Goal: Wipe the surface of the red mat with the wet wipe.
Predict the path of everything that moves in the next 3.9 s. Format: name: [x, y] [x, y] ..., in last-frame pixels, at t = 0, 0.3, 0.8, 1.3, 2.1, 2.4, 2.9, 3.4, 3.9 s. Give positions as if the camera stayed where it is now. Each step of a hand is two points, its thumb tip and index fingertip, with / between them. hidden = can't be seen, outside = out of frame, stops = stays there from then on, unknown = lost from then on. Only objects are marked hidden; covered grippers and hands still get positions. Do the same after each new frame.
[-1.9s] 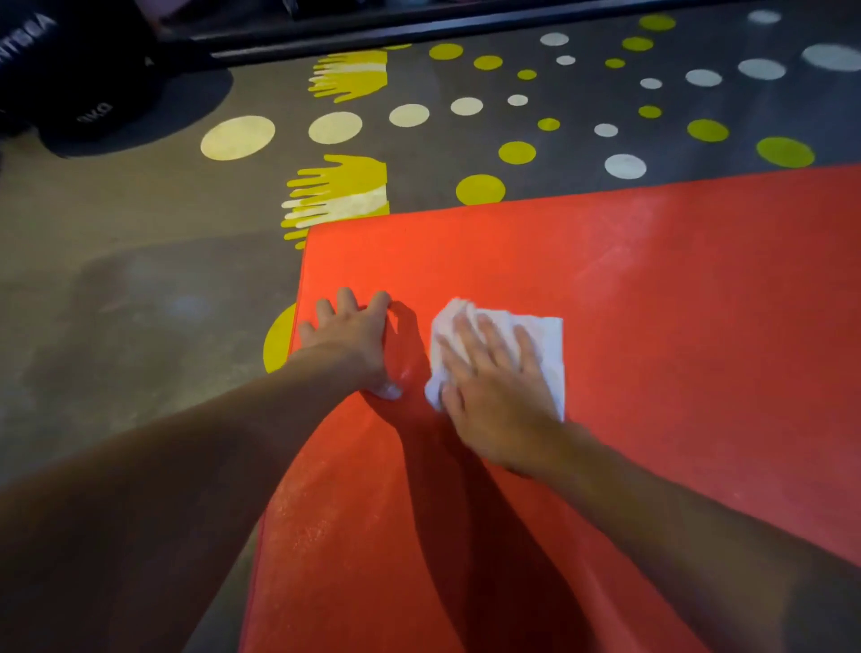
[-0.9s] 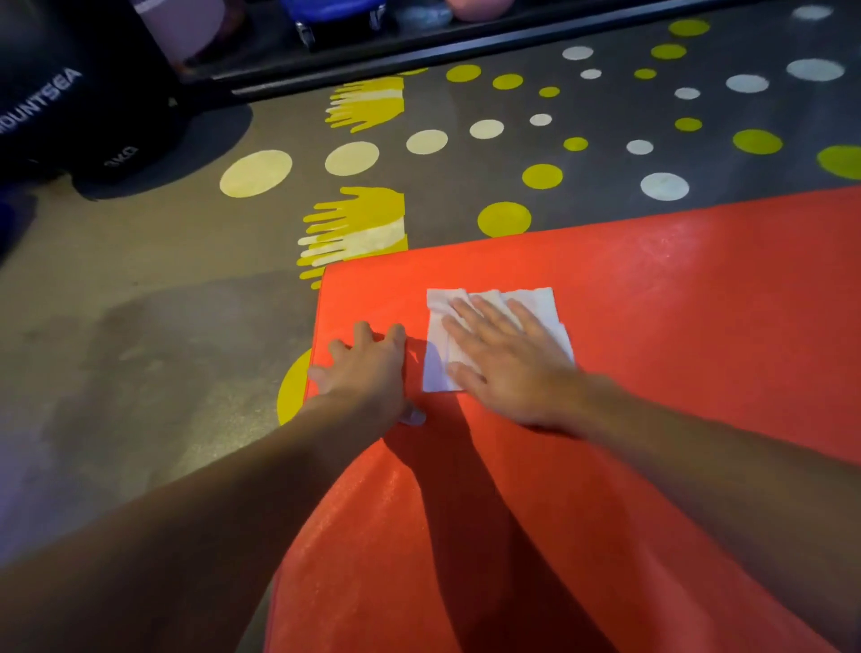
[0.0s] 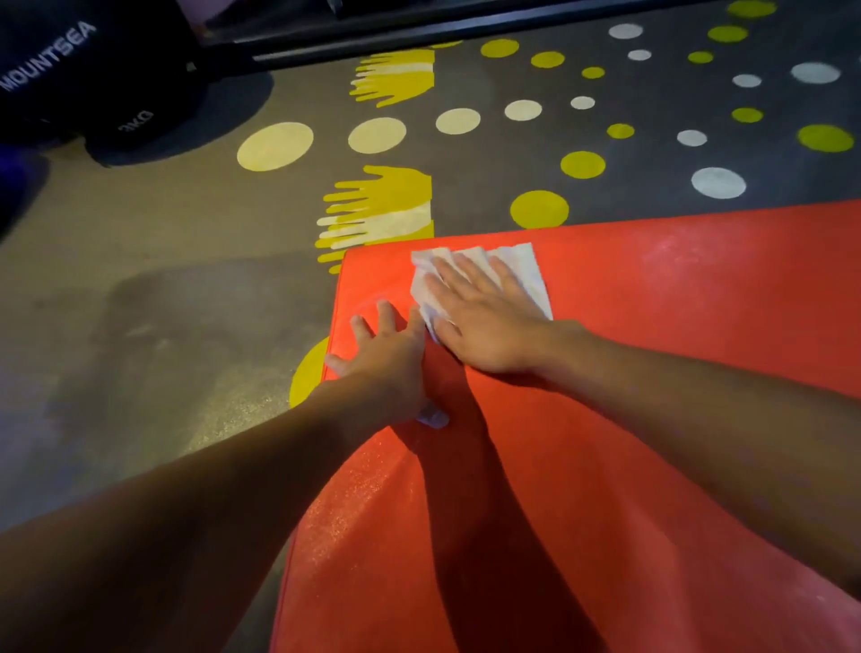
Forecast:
white wet wipe: [479, 288] [486, 303] [529, 309] [506, 370] [554, 399] [573, 415] [497, 530] [562, 521] outside
left hand: [442, 433]/[420, 305] [444, 430]/[420, 307] [445, 425]/[416, 304] [442, 423]/[412, 314] [420, 567]/[410, 407] [427, 638]/[401, 442] outside/[390, 489] outside/[380, 582] outside/[390, 596]
right hand: [435, 314]/[426, 268] [442, 330]/[439, 278] [489, 327]/[489, 282] [471, 416]/[449, 376] [510, 420]/[504, 363] [527, 447]/[515, 383] [456, 616]/[428, 527] [518, 573]/[505, 495] outside/[452, 640]

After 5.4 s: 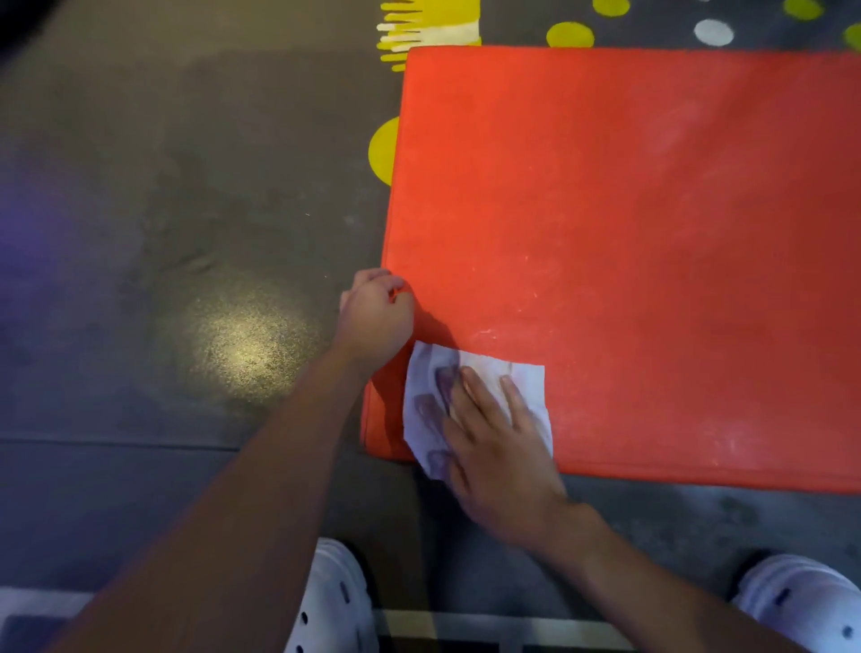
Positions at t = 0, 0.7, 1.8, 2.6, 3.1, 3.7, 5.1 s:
white wet wipe: [476, 408] [494, 351] [523, 261] [491, 229] [474, 217] [482, 173] [514, 68]
left hand: [408, 294]/[408, 289] [398, 305]/[404, 284] [390, 296]/[405, 296] [421, 285]/[408, 244] [431, 264]/[412, 209] [430, 224]/[414, 182] [446, 187]/[424, 139]
right hand: [442, 457]/[431, 400] [470, 385]/[456, 345] [476, 285]/[469, 246] [464, 252]/[448, 227] [446, 245]/[435, 217] [451, 191]/[438, 163] [486, 73]/[489, 46]

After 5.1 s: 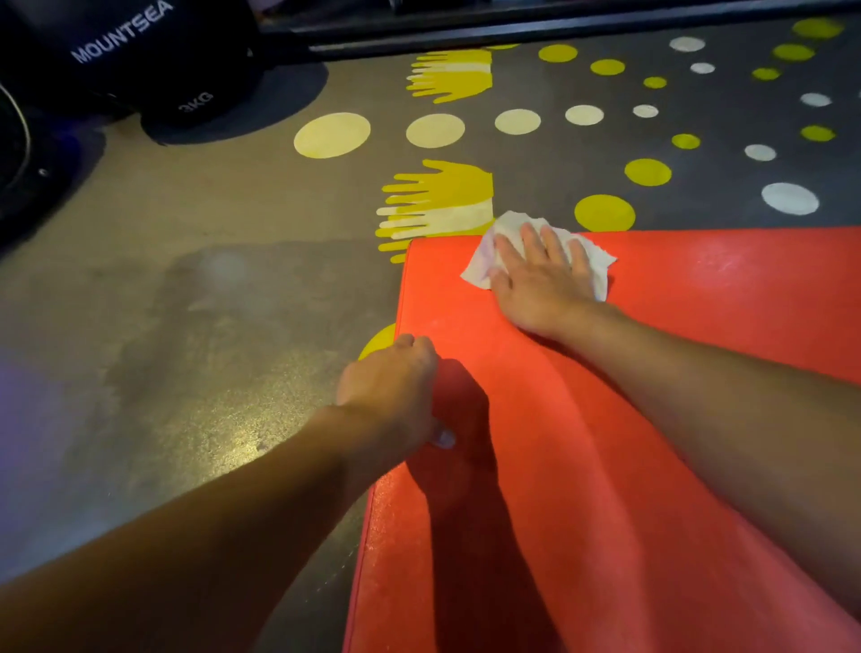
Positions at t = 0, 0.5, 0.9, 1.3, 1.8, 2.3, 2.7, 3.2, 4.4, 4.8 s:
white wet wipe: [538, 259] [463, 264] [482, 254] [461, 293] [493, 304] [453, 393] [467, 424] [464, 489] outside outside
left hand: [452, 440]/[422, 367] [448, 443]/[421, 375] [448, 440]/[420, 375] [451, 437]/[421, 369] [450, 469]/[387, 424] [419, 478]/[395, 429] [375, 549]/[399, 534] [376, 596]/[359, 605] outside outside
right hand: [503, 267]/[505, 233] [426, 274]/[411, 243] [451, 262]/[446, 226] [422, 315]/[411, 276] [457, 324]/[444, 287] [409, 435]/[389, 383] [441, 454]/[419, 399] [409, 553]/[413, 483] outside outside

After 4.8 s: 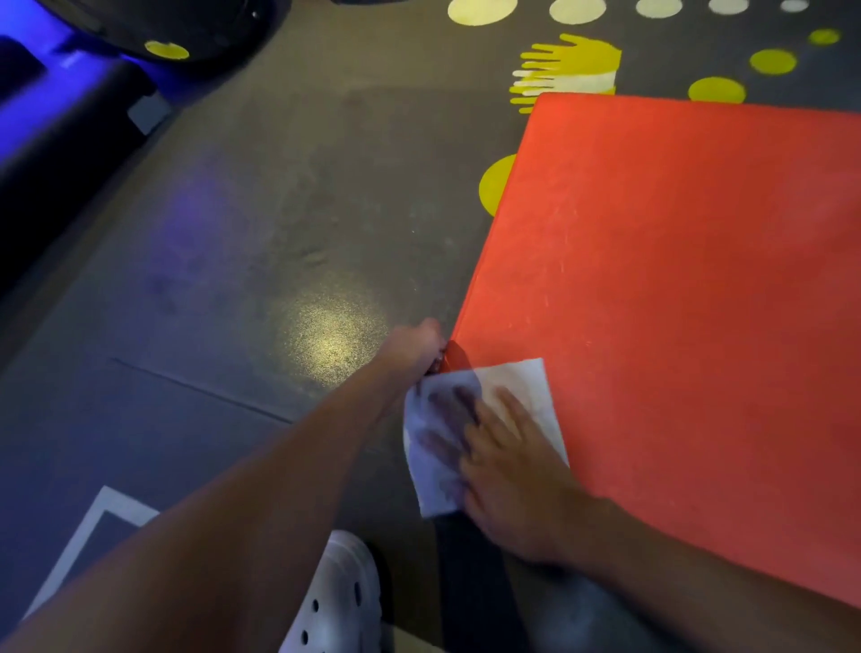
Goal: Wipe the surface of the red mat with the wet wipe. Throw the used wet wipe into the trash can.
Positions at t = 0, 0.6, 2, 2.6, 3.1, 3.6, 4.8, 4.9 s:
white wet wipe: [482, 431] [510, 339] [591, 167] [648, 356] [719, 238] hidden hidden hidden
left hand: [438, 332]/[450, 352] [435, 297]/[450, 343] [547, 238]/[533, 202] [645, 252]/[636, 244] [706, 231]/[717, 235] unknown
right hand: [454, 478]/[436, 426] [480, 373]/[471, 351] [558, 187]/[552, 162] [635, 394]/[604, 363] [710, 253]/[698, 250] unknown

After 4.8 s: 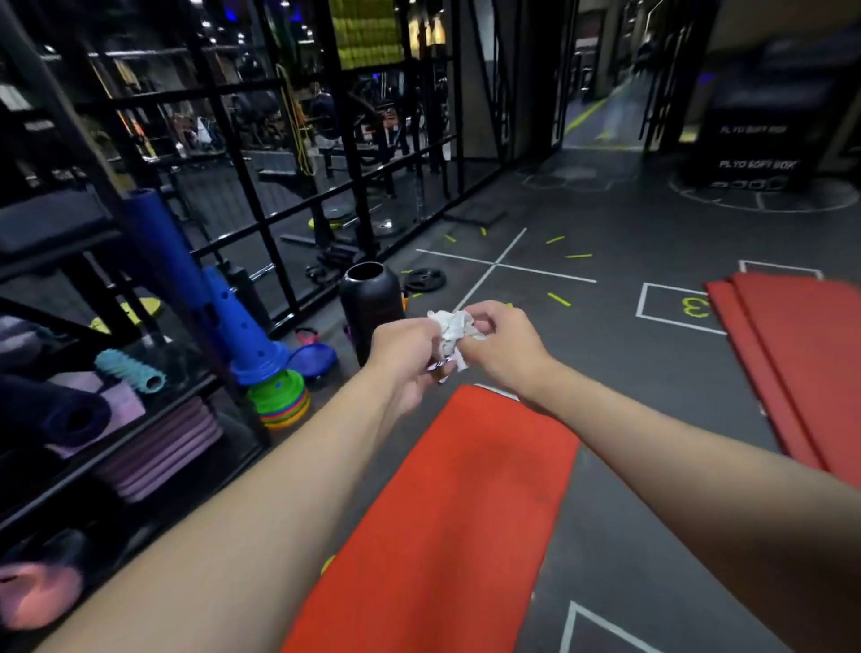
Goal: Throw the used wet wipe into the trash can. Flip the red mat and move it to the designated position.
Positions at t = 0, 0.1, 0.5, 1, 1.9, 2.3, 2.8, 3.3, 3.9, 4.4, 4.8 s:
white wet wipe: [453, 337] [468, 315] [522, 263] [546, 201] [455, 231] [432, 276] [414, 336] [416, 349] stops
red mat with exposed white padding: [437, 552] [437, 552] [437, 552] [437, 552] [437, 552] [437, 552] [437, 552] [437, 552] [483, 421] [481, 402] [480, 355]
left hand: [442, 345]/[460, 331] [462, 320]/[471, 304] [519, 246]/[524, 239] [559, 166]/[565, 167] [489, 188]/[485, 184] [455, 219]/[453, 222] [425, 299]/[424, 294] [443, 330]/[442, 330] [486, 386]/[486, 392] [467, 370]/[474, 379] [477, 343]/[482, 343]
right hand: [463, 344]/[457, 325] [484, 308]/[490, 287] [543, 238]/[538, 231] [568, 176]/[563, 166] [487, 187]/[483, 184] [456, 223]/[455, 221] [423, 295]/[417, 293] [441, 325]/[440, 327] [473, 388]/[463, 390] [472, 375]/[463, 373] [494, 344]/[489, 344]

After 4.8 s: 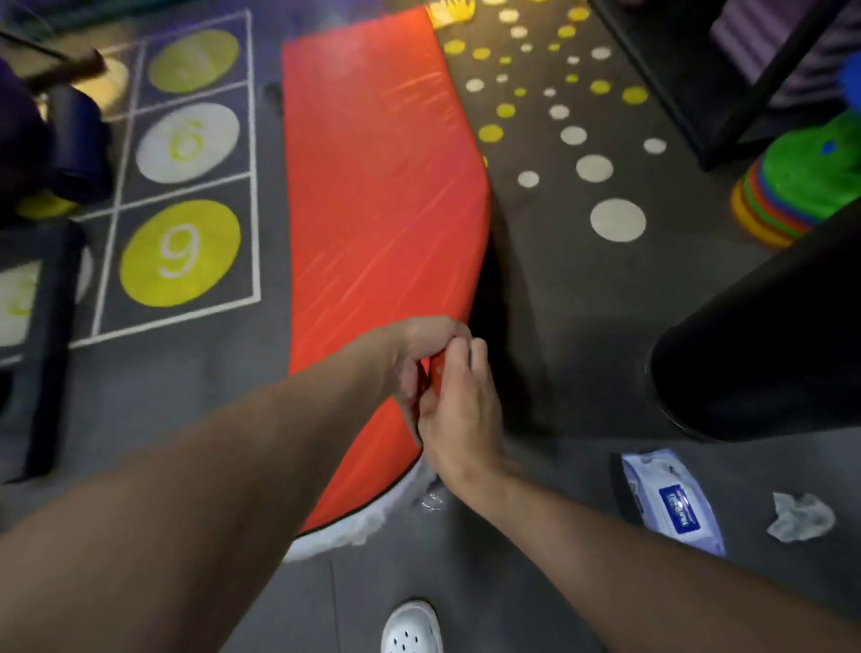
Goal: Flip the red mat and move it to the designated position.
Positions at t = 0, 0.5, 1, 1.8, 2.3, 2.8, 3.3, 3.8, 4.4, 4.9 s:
red mat with exposed white padding: [383, 229] [343, 193] [312, 180] [301, 177] [315, 252] [354, 301] [382, 317] [381, 332] [378, 250] [378, 250]
left hand: [483, 353]/[480, 382] [325, 253]/[322, 289] [144, 232]/[155, 240] [103, 404]/[118, 402] [225, 451]/[219, 449] [341, 504]/[318, 500] [405, 434]/[364, 431] [406, 474]/[374, 458] outside outside
right hand: [437, 392]/[438, 362] [340, 424]/[300, 452] [257, 427]/[187, 487] [360, 302]/[377, 330] [426, 412]/[431, 423] [475, 486]/[485, 485] [518, 399]/[542, 387] [535, 434]/[549, 419] [58, 344]/[110, 317] outside

